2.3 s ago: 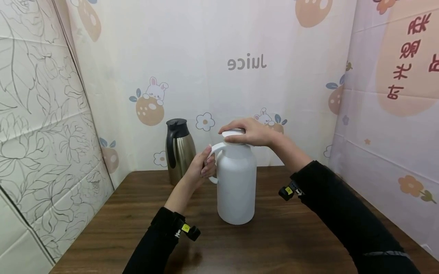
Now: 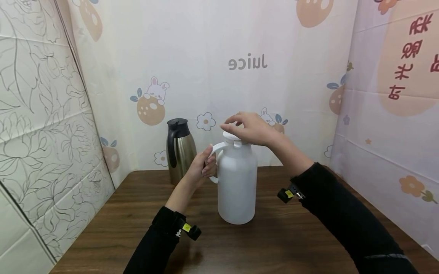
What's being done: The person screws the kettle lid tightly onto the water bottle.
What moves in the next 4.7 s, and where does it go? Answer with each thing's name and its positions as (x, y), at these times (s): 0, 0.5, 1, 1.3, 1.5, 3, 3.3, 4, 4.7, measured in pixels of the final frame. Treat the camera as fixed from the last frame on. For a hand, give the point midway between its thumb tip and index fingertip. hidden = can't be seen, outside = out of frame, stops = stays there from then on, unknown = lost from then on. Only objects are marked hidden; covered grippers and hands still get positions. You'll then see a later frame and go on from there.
right hand: (230, 126) (228, 135) (229, 135) (228, 135) (228, 133) (230, 130) (228, 129) (226, 133) (227, 138)

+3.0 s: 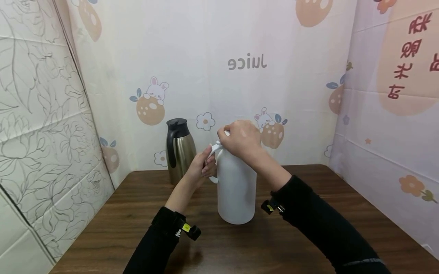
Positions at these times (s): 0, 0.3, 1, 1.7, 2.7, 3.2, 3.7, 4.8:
right hand: (229, 129) (228, 129) (226, 133) (226, 137) (225, 136) (227, 136) (231, 139) (227, 138)

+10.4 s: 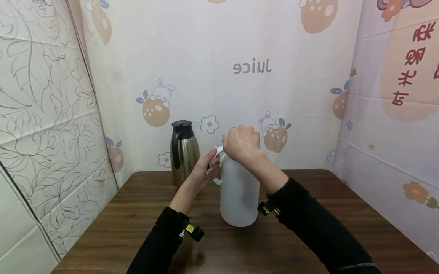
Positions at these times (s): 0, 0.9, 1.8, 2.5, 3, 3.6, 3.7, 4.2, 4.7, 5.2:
right hand: (236, 142) (227, 140) (231, 140) (238, 142) (234, 142) (227, 138) (228, 140) (231, 141) (232, 139) (238, 141)

